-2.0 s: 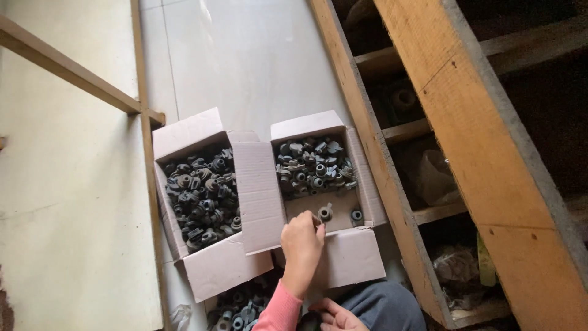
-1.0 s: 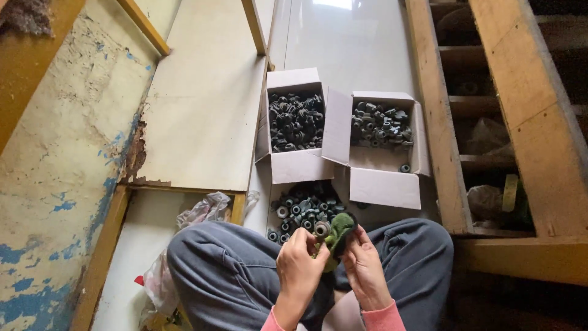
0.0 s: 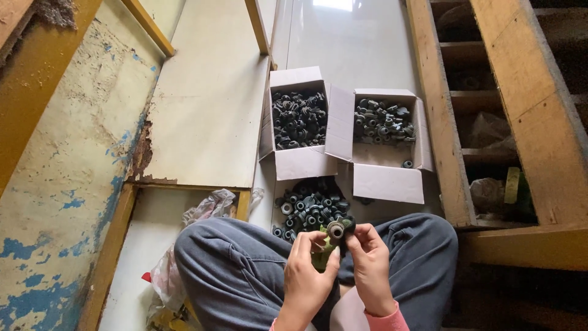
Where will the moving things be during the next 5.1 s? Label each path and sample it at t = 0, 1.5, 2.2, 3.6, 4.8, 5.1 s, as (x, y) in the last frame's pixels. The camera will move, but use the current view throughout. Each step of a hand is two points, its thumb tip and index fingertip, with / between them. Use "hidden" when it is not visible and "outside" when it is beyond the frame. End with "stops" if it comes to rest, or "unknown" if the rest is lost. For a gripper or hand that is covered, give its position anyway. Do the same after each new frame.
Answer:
small gray plastic fitting: (335, 230) (321, 222) (319, 228) (329, 236) (318, 234) (320, 234)
green and black cloth: (327, 249) (328, 226) (337, 225) (329, 242) (327, 230) (331, 231)
left hand: (335, 250)/(326, 239) (324, 228)/(316, 220) (325, 235)/(316, 227) (334, 246)/(321, 225) (320, 241)/(315, 229) (321, 242)/(317, 232)
right hand: (347, 233)/(348, 232) (347, 215)/(340, 212) (355, 222)/(355, 214) (340, 225)/(343, 224) (338, 241)/(335, 235) (342, 250)/(344, 244)

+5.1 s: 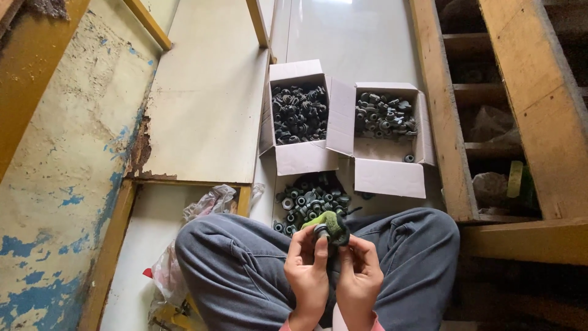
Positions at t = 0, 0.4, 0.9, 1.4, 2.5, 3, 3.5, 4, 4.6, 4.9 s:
small gray plastic fitting: (322, 231) (325, 236) (326, 235) (331, 238) (339, 242) (330, 245) (318, 240) (314, 241) (321, 247) (325, 253)
green and black cloth: (333, 228) (337, 232) (331, 230) (331, 249) (339, 251) (330, 251) (336, 240) (324, 243) (330, 249) (325, 245)
left hand: (323, 239)/(318, 229) (322, 240)/(318, 230) (327, 241)/(322, 233) (334, 241)/(331, 236) (342, 254)/(335, 237) (337, 254)/(320, 228) (319, 250)/(298, 220) (312, 249)/(297, 223) (316, 253)/(316, 232) (327, 260)/(327, 236)
right hand: (344, 247)/(345, 240) (352, 235)/(352, 226) (338, 234)/(333, 231) (345, 232)/(344, 241) (352, 234)/(348, 239) (344, 237)/(339, 242) (348, 237)/(343, 231) (330, 248)/(329, 242) (337, 256)/(336, 251) (336, 256)/(338, 252)

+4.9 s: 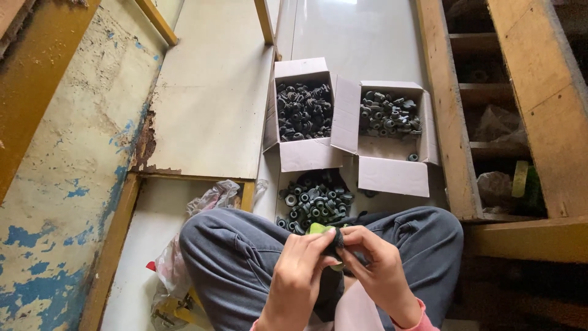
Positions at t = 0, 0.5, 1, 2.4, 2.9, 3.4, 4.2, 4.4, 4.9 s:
small gray plastic fitting: (330, 247) (331, 248) (331, 240) (322, 237) (316, 242) (316, 236) (308, 221) (303, 218) (319, 233)
green and black cloth: (329, 240) (334, 236) (336, 233) (345, 244) (329, 236) (350, 237) (321, 228) (325, 220) (335, 232)
left hand: (332, 255)/(333, 230) (334, 257)/(316, 230) (331, 251)/(313, 231) (314, 241)/(319, 225) (309, 243)/(314, 233) (307, 240)/(315, 235) (301, 224)/(305, 215) (296, 219)/(299, 211) (309, 239)/(314, 227)
right hand: (339, 251)/(342, 247) (345, 246)/(349, 240) (346, 249)/(355, 248) (356, 247)/(360, 244) (335, 247)/(334, 239) (372, 229)/(365, 207) (334, 245)/(332, 236) (356, 236)/(357, 238) (346, 248)/(341, 243)

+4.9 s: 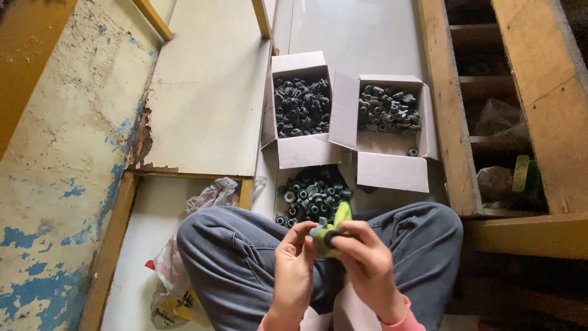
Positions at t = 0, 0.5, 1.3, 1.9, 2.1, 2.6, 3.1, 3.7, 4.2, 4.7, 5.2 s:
small gray plastic fitting: (319, 231) (316, 231) (329, 250) (314, 236) (328, 238) (326, 234) (327, 241) (321, 245) (327, 246) (317, 245) (327, 248)
green and black cloth: (334, 230) (328, 240) (342, 235) (333, 258) (333, 246) (351, 236) (345, 245) (336, 242) (342, 251) (335, 243) (337, 243)
left hand: (308, 237)/(313, 224) (307, 237)/(312, 227) (321, 250)/(323, 243) (308, 243)/(312, 231) (322, 242)/(324, 236) (321, 241)/(320, 228) (334, 252)/(321, 223) (328, 254)/(315, 235) (332, 254)/(322, 233) (329, 259)/(314, 232) (332, 257)/(326, 235)
right hand: (345, 246)/(340, 240) (336, 259)/(325, 256) (353, 245)/(339, 241) (345, 261)/(341, 250) (340, 254)/(333, 229) (355, 253)/(355, 237) (357, 252)/(352, 245) (340, 258)/(332, 246) (353, 259)/(343, 247) (353, 253)/(337, 249) (359, 249)/(340, 247)

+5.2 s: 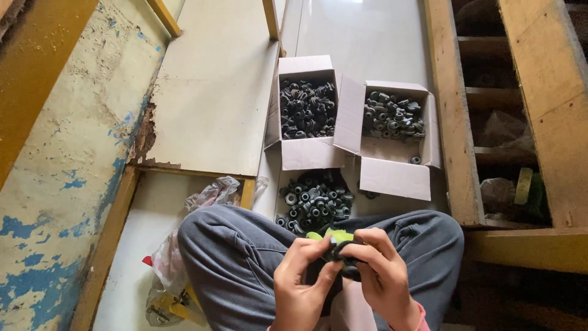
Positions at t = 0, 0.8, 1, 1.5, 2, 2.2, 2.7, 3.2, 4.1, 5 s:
small gray plastic fitting: (331, 251) (333, 251) (329, 250) (324, 243) (322, 249) (323, 243) (326, 235) (329, 244) (342, 254) (332, 267)
green and black cloth: (340, 246) (347, 254) (337, 250) (342, 249) (336, 237) (338, 251) (333, 260) (335, 232) (351, 242) (333, 248)
left hand: (335, 259)/(329, 238) (341, 261)/(329, 239) (333, 259)/(331, 236) (334, 252)/(302, 223) (330, 255)/(312, 220) (328, 251)/(306, 221) (323, 244)/(305, 215) (332, 249)/(320, 224) (341, 285)/(340, 235) (344, 272)/(341, 266)
right hand: (362, 253)/(343, 250) (355, 263)/(349, 255) (352, 253)/(336, 248) (352, 250)/(342, 244) (352, 247)/(332, 244) (352, 253)/(338, 244) (335, 262)/(329, 256) (351, 251)/(341, 243) (364, 257)/(362, 260) (355, 260)/(338, 260)

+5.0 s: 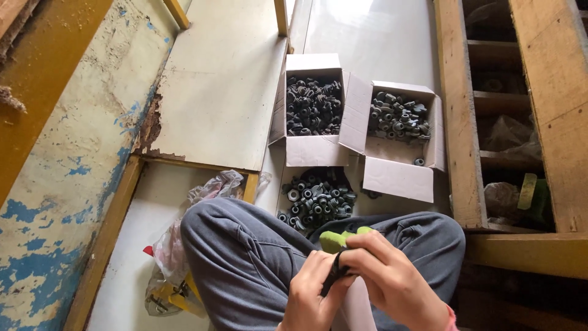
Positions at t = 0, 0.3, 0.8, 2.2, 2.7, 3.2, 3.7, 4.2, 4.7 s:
small gray plastic fitting: (336, 267) (337, 261) (339, 263) (341, 274) (332, 264) (335, 254) (332, 256) (331, 258) (332, 263)
green and black cloth: (338, 247) (335, 246) (335, 248) (338, 238) (334, 249) (335, 245) (348, 254) (353, 250) (354, 251)
left hand: (349, 272)/(346, 266) (345, 271)/(340, 268) (346, 269)/(345, 263) (337, 289)/(354, 261) (340, 272)/(324, 216) (346, 267)/(333, 234) (341, 273)/(327, 228) (334, 276)/(327, 231) (336, 280)/(330, 233)
right hand: (360, 261)/(343, 260) (357, 255)/(344, 252) (366, 261)/(348, 251) (364, 254)/(353, 244) (347, 267)/(341, 262) (352, 259)/(352, 243) (361, 260)/(359, 245) (350, 271)/(348, 268) (353, 278)/(363, 273)

